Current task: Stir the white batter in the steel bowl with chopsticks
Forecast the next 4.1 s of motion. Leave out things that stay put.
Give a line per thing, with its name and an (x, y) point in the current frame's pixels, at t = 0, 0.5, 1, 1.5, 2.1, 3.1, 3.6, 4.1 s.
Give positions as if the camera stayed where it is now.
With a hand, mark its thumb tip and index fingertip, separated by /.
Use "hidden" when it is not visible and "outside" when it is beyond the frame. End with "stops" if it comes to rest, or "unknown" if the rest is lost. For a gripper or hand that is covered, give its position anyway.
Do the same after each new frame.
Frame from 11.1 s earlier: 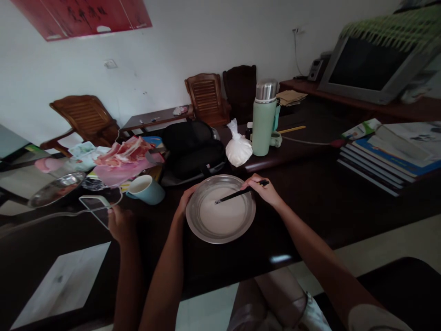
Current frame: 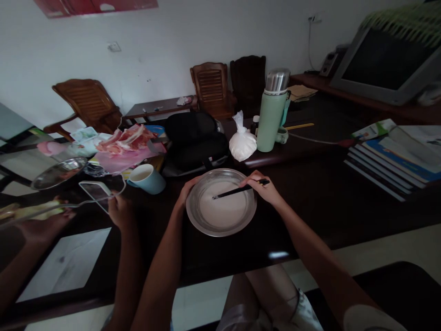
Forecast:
pair of black chopsticks: (240, 189) (240, 195) (246, 195) (254, 191) (253, 191) (251, 183) (244, 186) (239, 194)
right hand: (247, 180)/(241, 186) (247, 181)/(242, 190) (254, 175)/(248, 186) (261, 169)/(254, 181) (260, 169)/(254, 181) (259, 169)/(252, 178) (250, 176)/(244, 184) (246, 182)/(241, 190)

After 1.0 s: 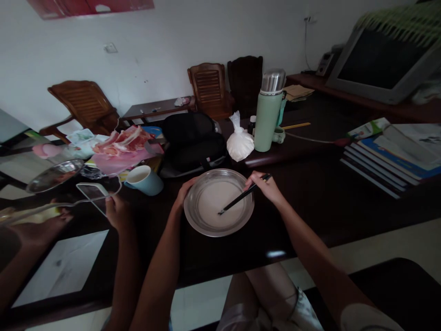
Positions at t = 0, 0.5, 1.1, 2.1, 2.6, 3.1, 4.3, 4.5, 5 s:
pair of black chopsticks: (244, 195) (251, 191) (251, 191) (249, 183) (241, 187) (237, 194) (238, 193) (245, 184) (238, 191)
right hand: (251, 175)/(245, 186) (258, 169)/(251, 181) (257, 169)/(251, 181) (256, 169)/(250, 178) (247, 176)/(242, 184) (244, 182)/(239, 190) (245, 180)/(240, 189) (251, 173)/(246, 180) (244, 181)/(238, 188)

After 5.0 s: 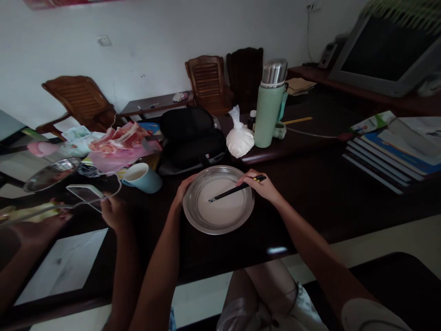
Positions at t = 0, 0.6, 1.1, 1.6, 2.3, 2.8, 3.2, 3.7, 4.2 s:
pair of black chopsticks: (238, 188) (236, 191) (243, 192) (253, 184) (251, 187) (250, 184) (239, 186) (239, 193) (246, 192)
right hand: (243, 178)/(238, 185) (243, 178)/(237, 187) (248, 174)/(243, 185) (260, 164)/(252, 176) (258, 166)/(251, 178) (256, 166)/(250, 175) (245, 176)/(240, 183) (246, 177)/(241, 187) (251, 171)/(246, 182)

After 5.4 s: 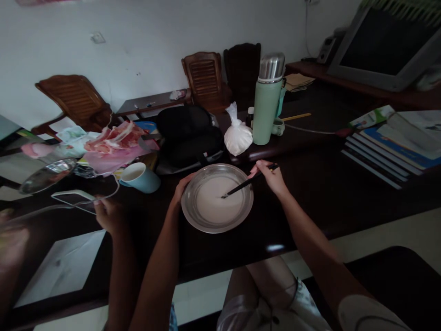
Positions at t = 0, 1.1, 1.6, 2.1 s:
pair of black chopsticks: (250, 181) (238, 186) (242, 191) (249, 187)
left hand: (150, 183)/(169, 182) (192, 176)/(198, 174) stops
right hand: (255, 162)/(250, 173) (244, 174)/(239, 183) (247, 171)/(243, 182) (253, 165)/(249, 177)

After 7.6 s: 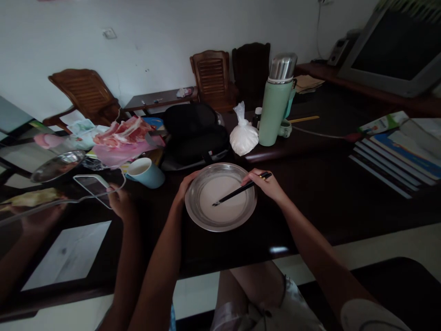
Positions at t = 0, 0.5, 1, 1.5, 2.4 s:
pair of black chopsticks: (241, 189) (245, 191) (255, 185) (253, 179) (245, 190)
right hand: (249, 174)/(244, 182) (252, 172)/(247, 182) (260, 164)/(254, 175) (260, 164)/(254, 172) (252, 171)/(246, 181)

